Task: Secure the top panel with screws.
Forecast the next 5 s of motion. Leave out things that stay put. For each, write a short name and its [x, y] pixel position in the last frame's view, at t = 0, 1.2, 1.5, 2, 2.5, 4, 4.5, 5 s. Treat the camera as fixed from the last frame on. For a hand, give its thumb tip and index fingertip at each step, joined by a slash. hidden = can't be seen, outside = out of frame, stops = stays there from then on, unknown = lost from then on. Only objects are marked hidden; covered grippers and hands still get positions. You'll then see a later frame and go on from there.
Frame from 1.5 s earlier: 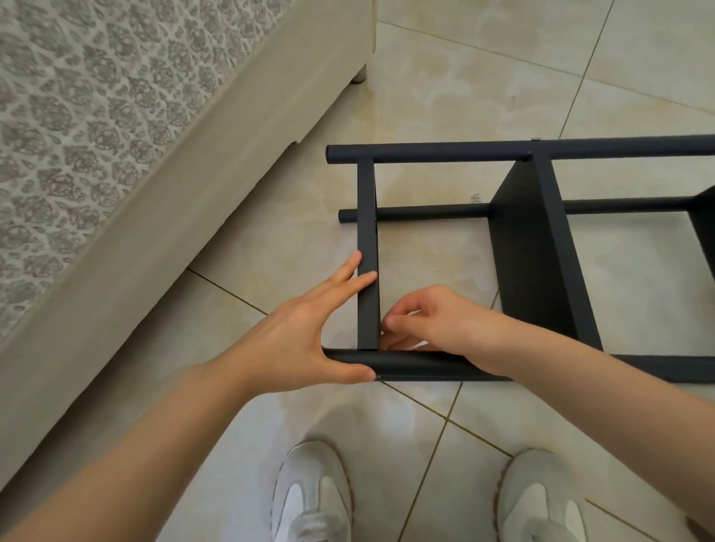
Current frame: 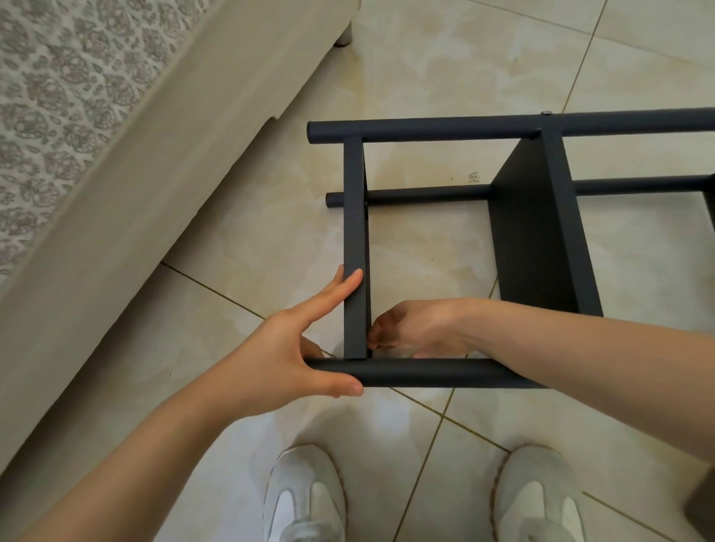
left hand: [361, 391]/[366, 266] [366, 380]/[367, 289] stops
right hand: [369, 342]/[362, 344] [365, 349]/[355, 349] [364, 346]/[355, 345] [364, 346]/[354, 347] [359, 350]/[351, 357] [361, 354]/[351, 367] stops

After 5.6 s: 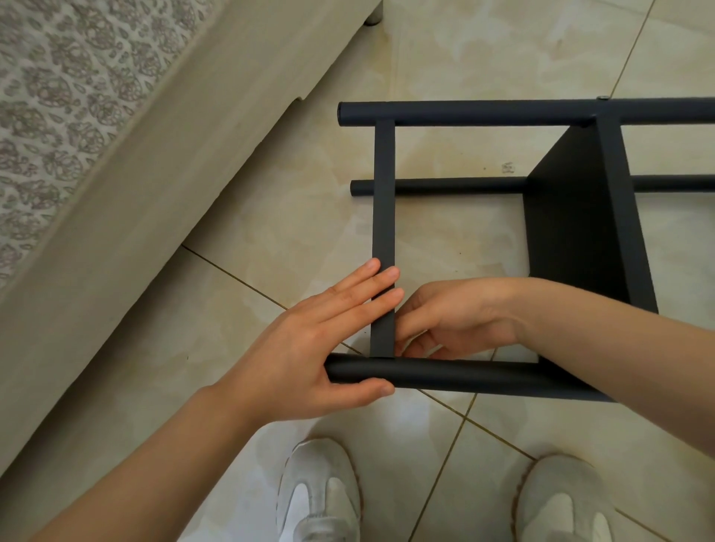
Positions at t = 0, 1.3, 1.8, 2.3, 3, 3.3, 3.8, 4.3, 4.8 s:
black three-tier shelf rack: [584, 230] [586, 233] [585, 232] [585, 233] [586, 234] [587, 235] [592, 244] [612, 290] [656, 300]
left hand: [393, 377]/[396, 284] [394, 377]/[396, 284] [394, 376]/[396, 285] [391, 377]/[396, 285] [392, 377]/[395, 285] [391, 378]/[396, 286] [392, 375]/[387, 292] [382, 372]/[345, 306] [395, 370]/[351, 297]
right hand: [386, 347]/[373, 359] [391, 353]/[379, 368] [379, 351]/[373, 365] [382, 352]/[372, 363] [383, 351]/[369, 364] [383, 351]/[374, 365] [392, 339]/[387, 359] [468, 388]/[446, 356] [562, 388]/[528, 330]

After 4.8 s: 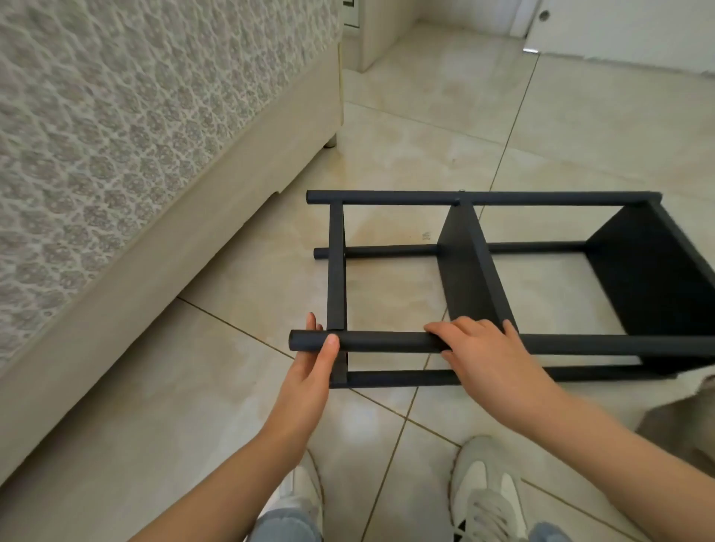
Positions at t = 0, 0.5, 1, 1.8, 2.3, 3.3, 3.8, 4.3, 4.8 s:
black three-tier shelf rack: [475, 285] [521, 237] [587, 89] hidden hidden outside outside outside outside
left hand: [334, 332]/[310, 304] [346, 218]/[310, 188] outside unknown
right hand: [444, 351]/[423, 319] [480, 281]/[455, 255] [552, 121]/[520, 82] outside outside outside outside outside unknown

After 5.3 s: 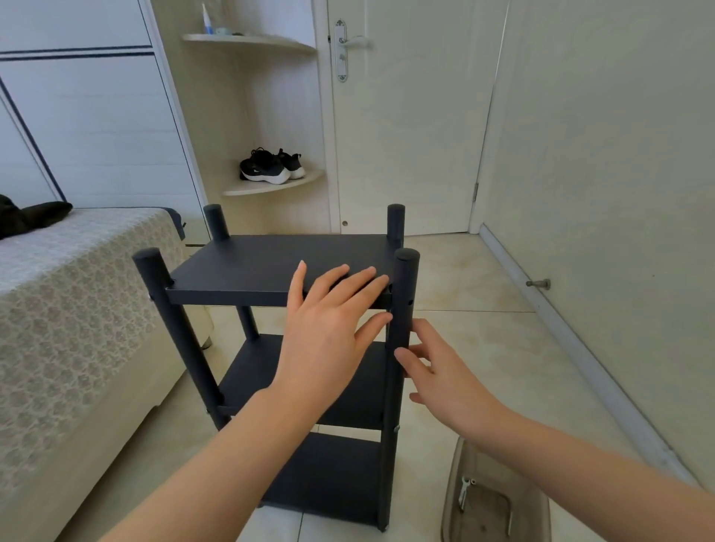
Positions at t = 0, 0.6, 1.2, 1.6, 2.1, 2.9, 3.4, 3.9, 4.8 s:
black three-tier shelf rack: [313, 380] [300, 381] [302, 373] [302, 372] [303, 372] [326, 387] [321, 382] [328, 378] [322, 380]
left hand: [384, 309]/[379, 279] [374, 294]/[373, 310] [371, 276]/[374, 281] [372, 281]/[380, 284] [363, 276]/[365, 281] [315, 288]/[327, 287] [287, 263]/[308, 289] [277, 272]/[294, 286] [301, 295]/[312, 266]
right hand: [395, 343]/[392, 318] [393, 337]/[387, 320] [391, 328]/[388, 308] [393, 326]/[391, 309] [375, 325]/[374, 311] [396, 296]/[399, 286] [387, 300]/[393, 290] [389, 313]/[400, 300] [362, 327]/[374, 320]

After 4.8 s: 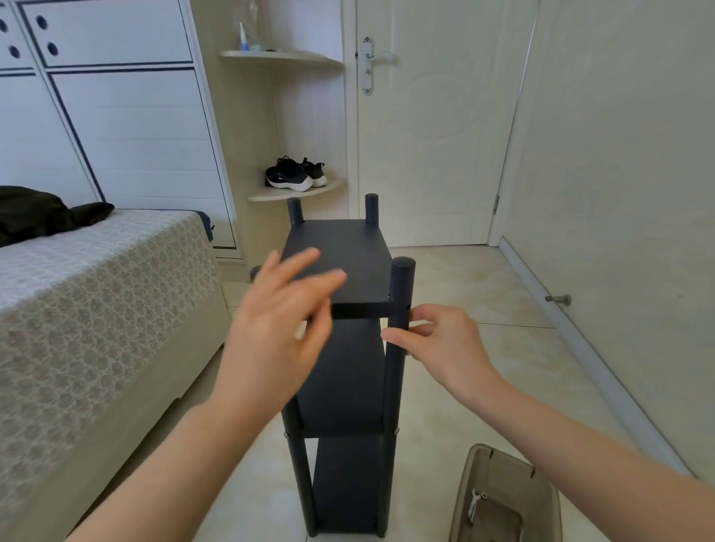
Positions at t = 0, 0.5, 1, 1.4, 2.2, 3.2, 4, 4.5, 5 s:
black three-tier shelf rack: [341, 378] [342, 383] [344, 384] [350, 385] [346, 385] [348, 391] [350, 373] [350, 374] [335, 387]
left hand: [327, 296]/[339, 269] [373, 320]/[379, 291] [372, 331]/[371, 335] [363, 304]/[382, 321] [348, 308]/[360, 316] [358, 308]/[360, 316] [359, 308]/[364, 317] [361, 307]/[362, 318] [364, 307]/[366, 308]
right hand: [381, 330]/[392, 324] [385, 334]/[387, 318] [389, 345]/[385, 332] [387, 341]/[390, 331] [458, 435]/[462, 451] outside outside [433, 537]/outside [437, 511]/[435, 508]

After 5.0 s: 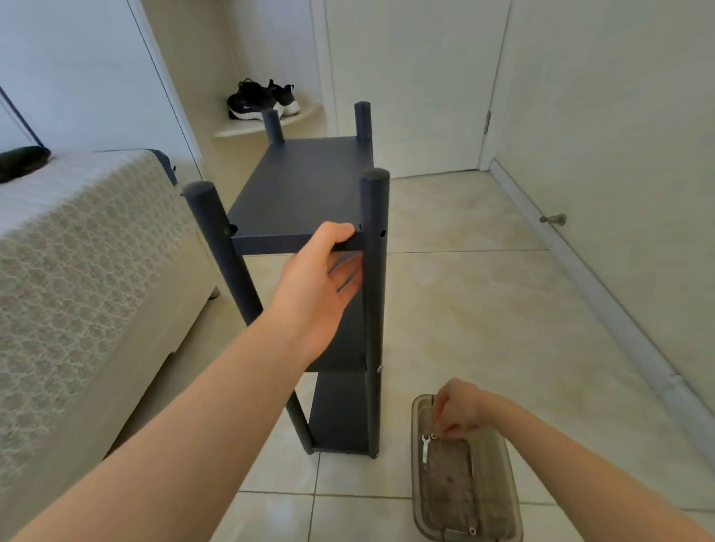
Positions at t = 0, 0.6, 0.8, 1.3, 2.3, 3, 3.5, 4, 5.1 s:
long silver screw: hidden [396, 286] [394, 247] [397, 239] [385, 235] [385, 237] [384, 234] [382, 234] [377, 234]
left hand: [355, 231]/[357, 233] [351, 228]/[361, 228] [345, 227]/[354, 228] [352, 219]/[363, 231] [346, 220]/[364, 228] [346, 217]/[362, 231] [344, 218]/[360, 232] [343, 219]/[363, 233] [339, 202]/[352, 226]
right hand: [443, 429]/[440, 426] [412, 291]/[406, 287] [406, 260]/[404, 254] [405, 251]/[404, 245] [383, 237]/[388, 234] [382, 241]/[383, 239] [381, 235]/[382, 232] [380, 236]/[382, 233] [375, 239]/[375, 234]

